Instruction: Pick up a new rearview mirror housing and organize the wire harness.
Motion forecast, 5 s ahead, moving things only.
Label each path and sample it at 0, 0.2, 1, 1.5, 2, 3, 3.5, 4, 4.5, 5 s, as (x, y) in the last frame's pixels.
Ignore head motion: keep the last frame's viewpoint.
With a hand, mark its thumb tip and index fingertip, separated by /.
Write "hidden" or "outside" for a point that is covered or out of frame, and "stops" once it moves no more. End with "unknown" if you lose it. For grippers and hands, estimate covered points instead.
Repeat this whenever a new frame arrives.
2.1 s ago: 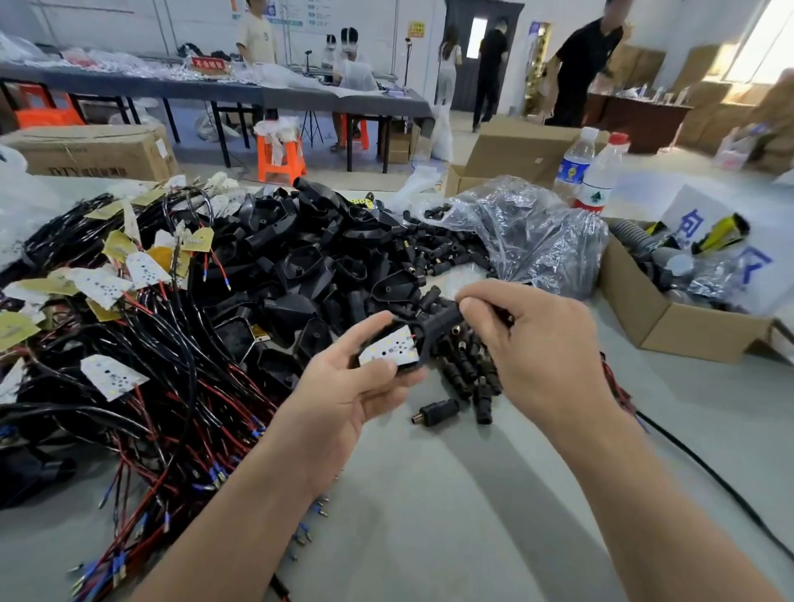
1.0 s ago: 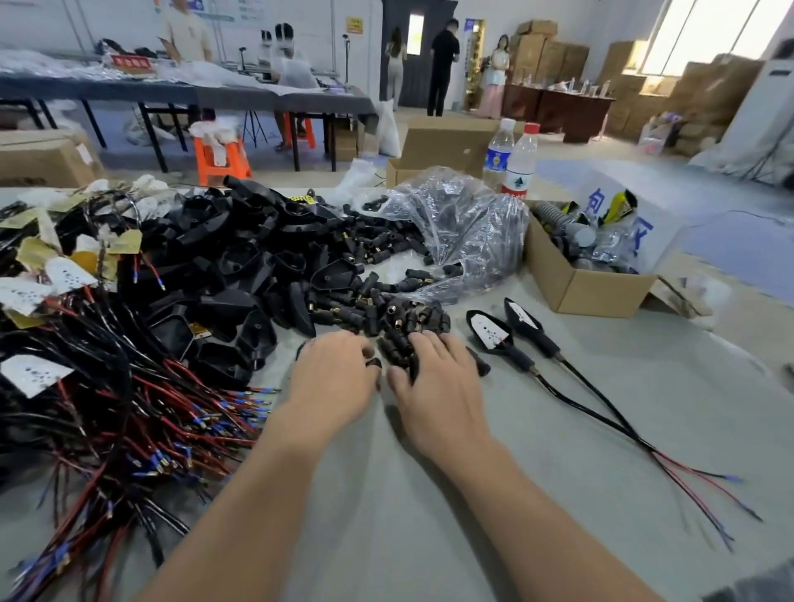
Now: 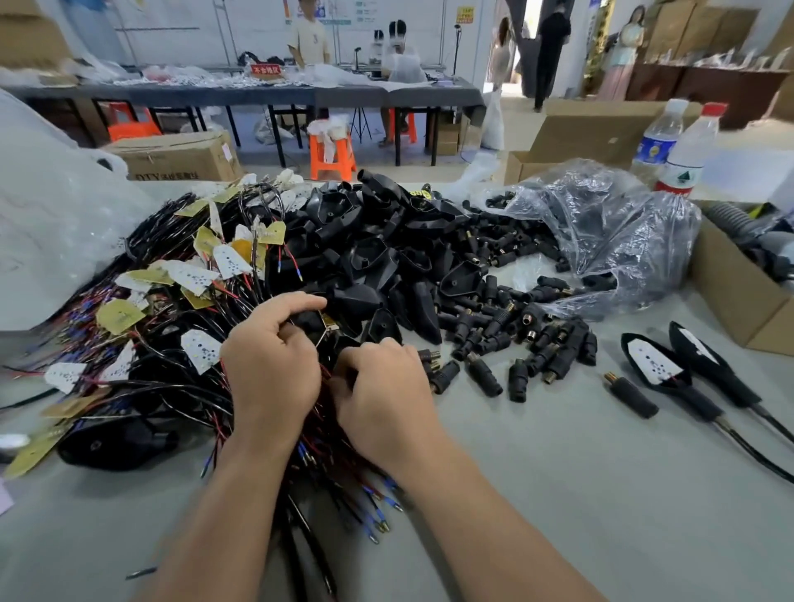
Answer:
black plastic mirror housing: hidden hidden hidden hidden hidden hidden hidden (375, 361) (395, 351) (397, 333)
wire harness with white LED board: hidden (361, 326) (530, 297) (534, 299) (485, 320) (480, 314) (463, 319) (490, 315) (484, 316) (499, 316)
left hand: (282, 337)/(323, 298) (285, 345)/(324, 311) (400, 368)/(386, 340) (401, 323)/(432, 331) (407, 342)/(423, 355) (395, 323)/(409, 372) (376, 319)/(392, 371) (382, 357)/(362, 320) (371, 335)/(378, 329) (349, 320)/(381, 319)
right hand: (334, 374)/(339, 383) (394, 335)/(382, 356) (470, 309)/(462, 319) (457, 317)/(450, 326) (515, 302)/(507, 303) (536, 303)/(525, 307) (484, 309)/(481, 304) (515, 298)/(510, 300) (488, 316)/(510, 303) (473, 331)/(493, 311)

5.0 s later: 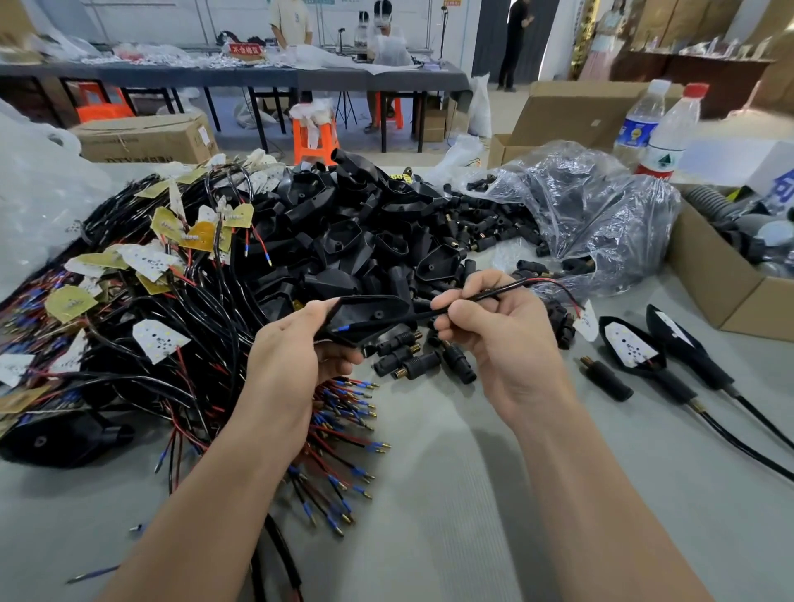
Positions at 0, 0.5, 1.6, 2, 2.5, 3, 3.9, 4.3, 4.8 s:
black plastic mirror housing: (367, 318) (390, 321) (535, 297) (462, 306) (455, 324) (447, 328) (384, 542) (378, 537) (412, 564)
wire harness with white LED board: (471, 299) (470, 300) (365, 318) (379, 356) (378, 353) (311, 285) (452, 369) (468, 403) (473, 441)
left hand: (317, 304)/(350, 303) (347, 324)/(381, 306) (245, 310)/(262, 269) (406, 337)/(417, 328) (400, 337)/(411, 340) (350, 286)/(367, 279) (442, 380)/(427, 413) (448, 429)/(421, 447) (449, 388)/(450, 438)
right hand: (446, 315)/(465, 293) (427, 314)/(438, 304) (531, 297)/(526, 301) (455, 312)/(454, 304) (455, 311)/(454, 311) (446, 335)/(463, 323) (481, 296)/(463, 298) (540, 294)/(535, 290) (531, 286)/(518, 285)

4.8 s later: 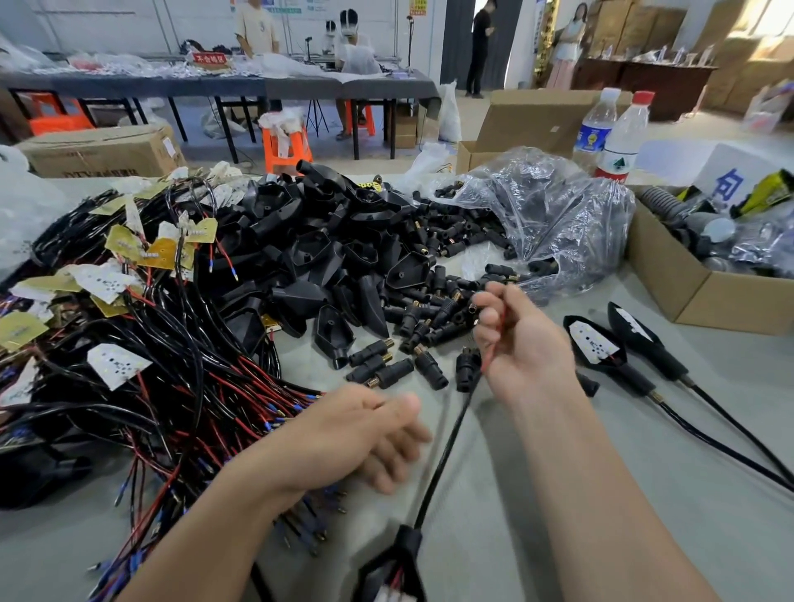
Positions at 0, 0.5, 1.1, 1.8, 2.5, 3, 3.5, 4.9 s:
wire harness with white LED board: (449, 447) (382, 478) (370, 482) (358, 492) (356, 491) (335, 503) (344, 491) (371, 474)
black rubber stem with brass thread: hidden hidden (412, 327) (415, 327) (410, 320) (374, 346) (370, 322) (367, 362)
left hand: (422, 396)/(425, 446) (379, 352)/(389, 347) (385, 363)/(391, 365) (378, 353)/(384, 321) (402, 356)/(393, 373) (385, 353)/(396, 341) (368, 339)/(380, 336) (350, 347)/(354, 326)
right hand: (498, 290)/(485, 291) (411, 315)/(392, 309) (422, 315)/(424, 298) (421, 320)/(420, 302) (412, 318)/(414, 301) (382, 334)/(381, 333) (389, 320)/(379, 319) (406, 316)/(386, 297)

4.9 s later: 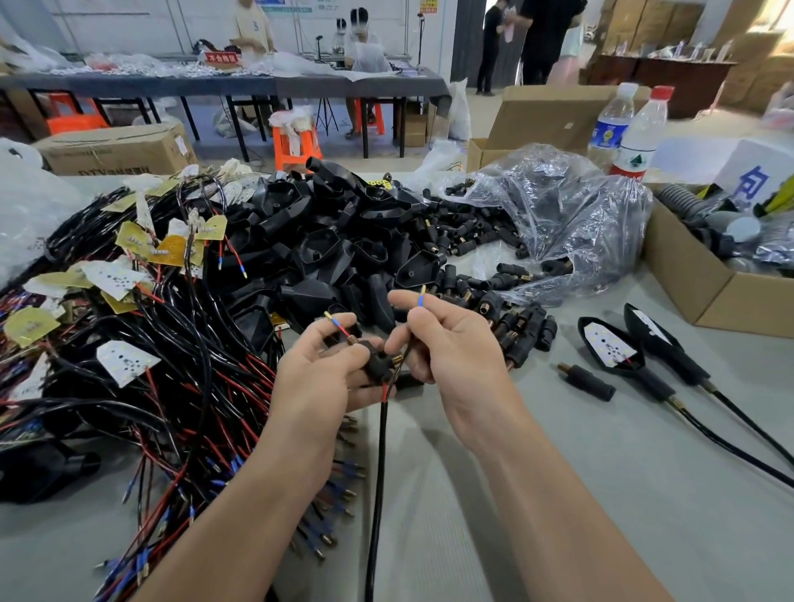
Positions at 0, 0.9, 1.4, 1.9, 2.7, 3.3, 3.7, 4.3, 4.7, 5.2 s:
black plastic mirror housing: hidden hidden hidden hidden hidden hidden hidden hidden (475, 575) (388, 397)
wire harness with white LED board: (378, 478) (336, 468) (355, 474) (371, 459) (358, 468) (382, 467) (420, 461) (358, 462) (302, 399) (457, 259)
black rubber stem with brass thread: (375, 362) (349, 333) (360, 335) (351, 326) (369, 339) (367, 331) (362, 325) (330, 404) (367, 462) (430, 320)
left hand: (357, 347)/(362, 325) (327, 324)/(319, 312) (351, 333)/(334, 322) (339, 325)/(320, 318) (358, 339)/(349, 320) (357, 332)/(346, 315) (329, 308)/(352, 303) (261, 280)/(286, 281) (182, 274)/(208, 273) (330, 302)/(323, 279)
right hand: (415, 316)/(395, 296) (394, 349)/(382, 350) (391, 360)/(386, 364) (418, 318)/(414, 330) (388, 342)/(390, 345) (391, 332)/(378, 337) (387, 317)/(389, 337) (332, 417)/(341, 440) (379, 484)/(388, 495) (418, 340)/(406, 339)

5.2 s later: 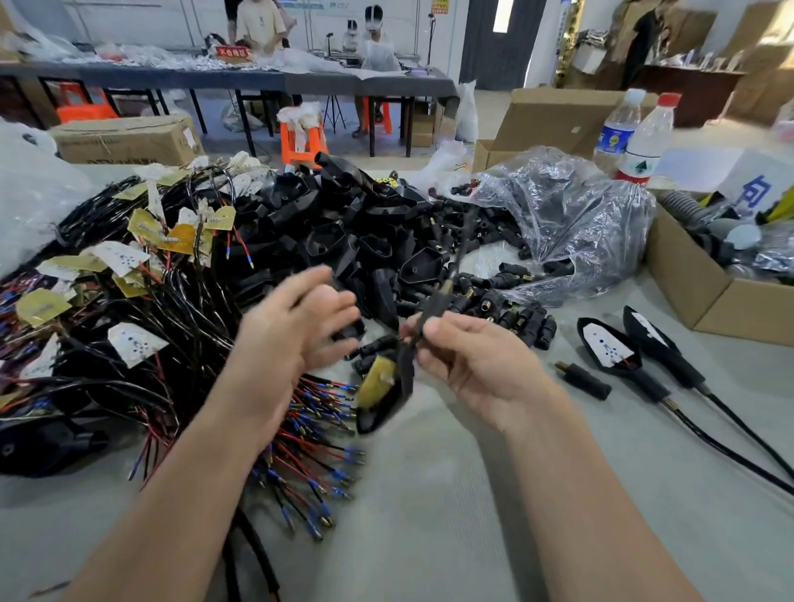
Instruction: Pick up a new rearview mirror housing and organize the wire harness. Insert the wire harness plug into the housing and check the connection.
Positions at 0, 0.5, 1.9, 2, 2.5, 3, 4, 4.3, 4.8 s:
black plastic mirror housing: (387, 387) (408, 350) (371, 334) (368, 334) (370, 340) (365, 336) (366, 342) (380, 335) (356, 338)
wire harness with white LED board: (459, 254) (487, 277) (499, 307) (501, 300) (517, 296) (523, 304) (512, 288) (523, 280) (566, 274)
black rubber stem with brass thread: (431, 314) (448, 307) (430, 317) (431, 313) (439, 315) (439, 312) (418, 323) (432, 314) (410, 318)
left hand: (334, 293)/(327, 271) (379, 353)/(398, 335) (353, 328)/(373, 310) (351, 331)/(375, 314) (376, 337)/(384, 331) (367, 330)/(382, 318) (359, 326)/(380, 327) (366, 332)/(384, 311) (341, 326)/(360, 317)
right hand: (418, 333)/(407, 331) (443, 303)/(440, 305) (441, 311)/(438, 300) (432, 313)/(429, 299) (432, 333)/(433, 295) (430, 319)/(435, 300) (397, 321)/(399, 322) (417, 307)/(418, 313) (434, 294)/(443, 284)

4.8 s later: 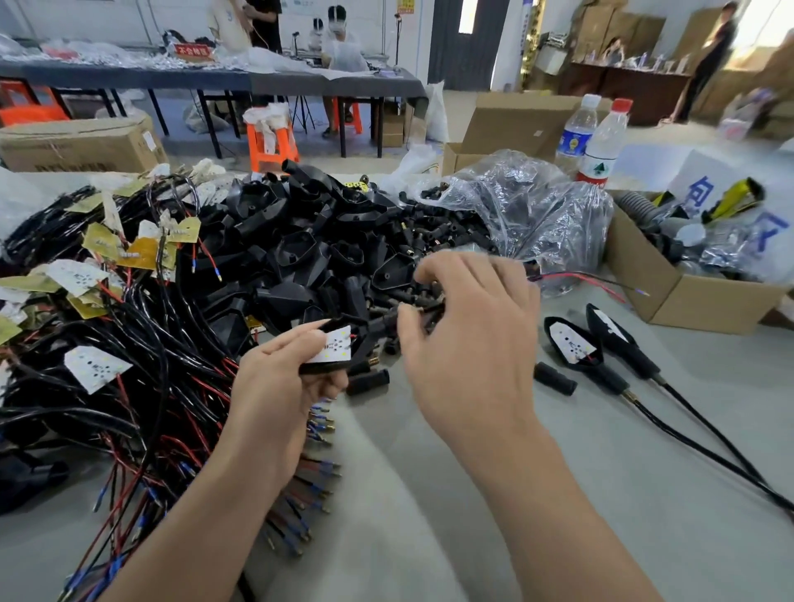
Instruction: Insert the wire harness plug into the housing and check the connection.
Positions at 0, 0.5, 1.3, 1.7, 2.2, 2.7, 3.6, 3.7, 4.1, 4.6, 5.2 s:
black plastic mirror housing: (333, 346) (555, 320) (544, 323) stops
wire harness with white LED board: (533, 277) (718, 442) (644, 409) stops
black rubber stem with brass thread: (386, 325) (595, 347) (579, 357) stops
black plastic mirror housing: hidden (322, 324) (322, 324) (322, 324) (339, 310) (209, 309) (241, 320) (253, 324) (259, 325) (305, 344) (288, 331)
wire harness with yellow-backed LED board: hidden hidden hidden hidden hidden hidden hidden hidden (384, 334) (388, 294) (427, 271)
left hand: (317, 336)/(336, 326) (379, 355)/(386, 345) (359, 378)/(358, 356) (334, 364)/(351, 357) (334, 359)/(330, 275) (171, 281)/(236, 282) (220, 289)/(292, 301) (233, 291)/(300, 307) (242, 290)/(307, 305) (289, 305)/(344, 325) (293, 297)/(309, 307)
right hand: (407, 302)/(415, 292) (588, 350)/(587, 354) (394, 363)/(390, 343) (363, 339)/(373, 298) (362, 328)/(341, 306) (249, 389)/(257, 382) (330, 354)/(347, 358) (334, 344)/(348, 357) (362, 314)/(357, 320) (362, 326)/(359, 310) (382, 303)/(382, 304)

